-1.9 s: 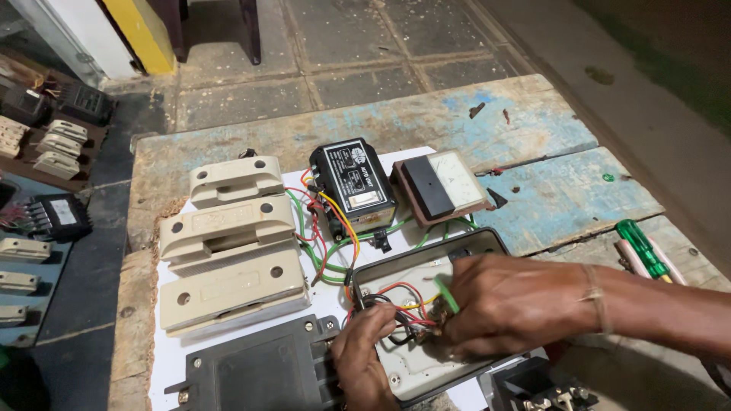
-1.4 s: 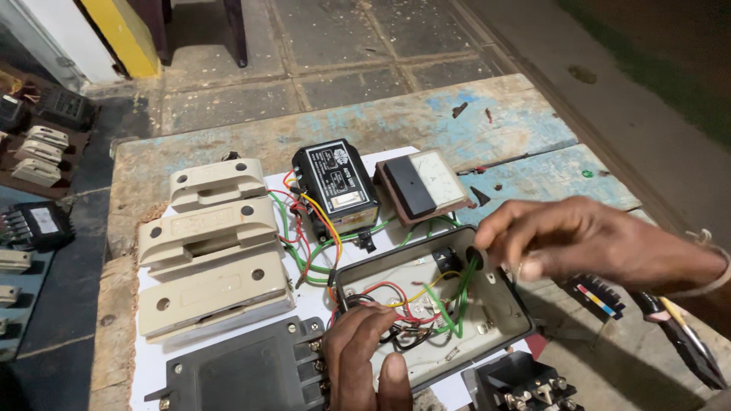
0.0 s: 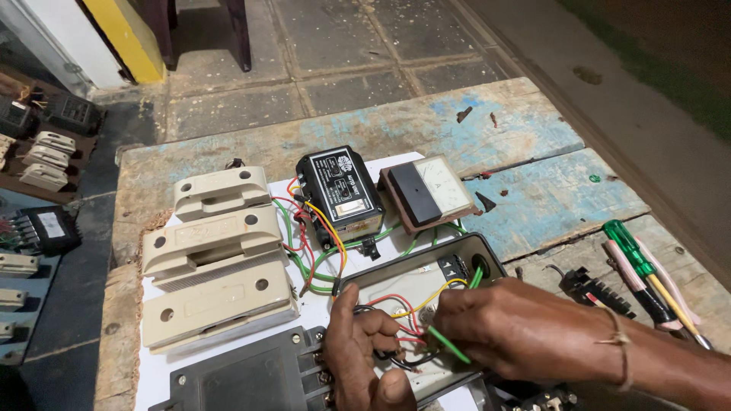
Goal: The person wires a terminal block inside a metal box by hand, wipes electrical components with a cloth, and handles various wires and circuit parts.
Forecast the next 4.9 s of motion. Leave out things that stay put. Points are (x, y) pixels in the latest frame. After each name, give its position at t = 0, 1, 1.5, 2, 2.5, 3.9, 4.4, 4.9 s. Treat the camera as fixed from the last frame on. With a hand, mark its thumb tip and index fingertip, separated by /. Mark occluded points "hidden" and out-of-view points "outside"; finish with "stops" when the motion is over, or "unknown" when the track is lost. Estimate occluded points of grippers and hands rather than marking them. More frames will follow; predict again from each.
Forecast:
small metal screw with washer: hidden hidden hidden hidden hidden hidden (627, 359) (603, 372)
bunch of green, red, yellow and black wires: (411, 329) (420, 331) (412, 329) (430, 325) (428, 299) (377, 315) (414, 330) (414, 330)
left hand: (392, 373)/(343, 292) (378, 401)/(319, 305) outside/(295, 321) (418, 378)/(387, 321) (476, 366)/(481, 330) (522, 319)/(526, 315) (590, 362)/(596, 358) (591, 392)/(606, 378)
right hand: (460, 350)/(429, 342) (464, 290)/(449, 278) (433, 301)/(447, 282) (490, 283)/(487, 259) (534, 303)/(529, 290) (576, 315)/(590, 344) (640, 365)/(613, 334) (613, 381)/(592, 380)

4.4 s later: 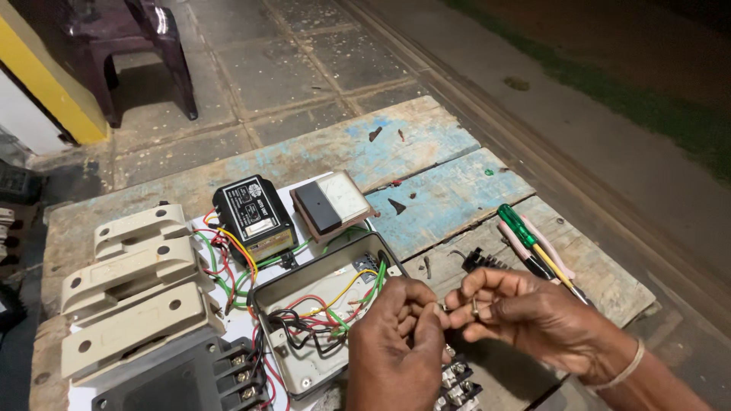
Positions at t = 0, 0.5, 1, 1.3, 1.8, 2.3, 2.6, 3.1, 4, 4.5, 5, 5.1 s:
black terminal block with metal screw contacts: (457, 385) (457, 385) (457, 385) (457, 385) (457, 385) (457, 385) (457, 385) (457, 385) (442, 383) stops
small metal screw with washer: (475, 307) (453, 321) (429, 335) (432, 334) (452, 348) (455, 354) (459, 361) (467, 364) (483, 395) (478, 396) (474, 401) (474, 401)
left hand: (436, 313)/(439, 309) (435, 336)/(445, 322) (427, 339)/(434, 323) (434, 340)/(437, 323) (444, 347)/(447, 333) (439, 346)/(451, 349) (443, 353)/(448, 348) (454, 353)/(462, 359) outside/(447, 352) stops
right hand: (483, 309)/(465, 289) (468, 327)/(459, 331) (442, 349)/(427, 326) (441, 348)/(440, 344) (464, 359)/(440, 331) (470, 360)/(454, 345) (477, 370)/(457, 351) (484, 368)/(468, 355) (497, 391)/(490, 393) (488, 392)/(480, 398) (486, 403)/(477, 407) (487, 404)/(477, 405)

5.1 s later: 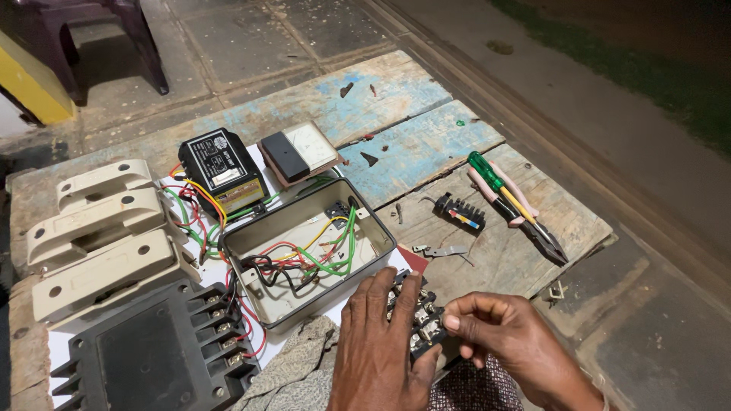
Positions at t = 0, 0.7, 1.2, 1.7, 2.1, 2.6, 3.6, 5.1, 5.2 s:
black terminal block with metal screw contacts: (419, 317) (420, 310) (420, 310) (421, 310) (420, 312) (423, 314) (417, 314) (424, 303) (424, 303)
left hand: (432, 354)/(410, 271) (443, 351)/(436, 327) (441, 353)/(437, 329) (442, 354)/(435, 331) (440, 352)/(432, 326) (436, 351)/(416, 279) (432, 340)/(416, 270) (436, 323)/(419, 260) (434, 324)/(419, 260)
right hand: (452, 320)/(444, 324) (454, 316)/(446, 320) (453, 316)/(449, 320) (452, 315)/(443, 325) (448, 316)/(446, 326) (453, 329)/(446, 316) (443, 325)/(462, 329) (451, 306)/(461, 307) (449, 309)/(464, 311)

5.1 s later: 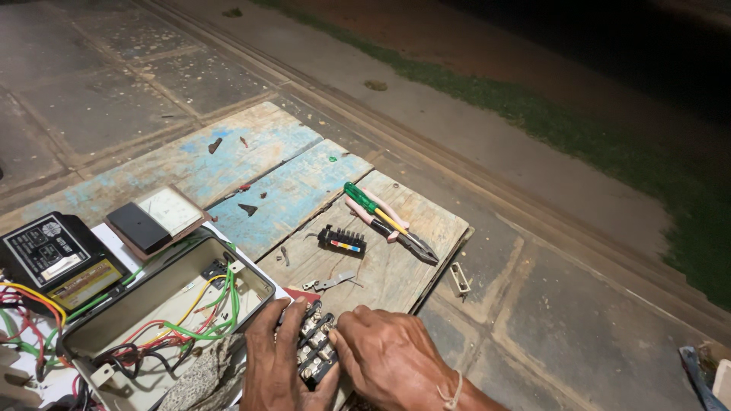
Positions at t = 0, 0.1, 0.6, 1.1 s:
right hand: (335, 337)/(347, 335) (334, 340)/(351, 338) (333, 342)/(347, 337) (342, 318)/(352, 319)

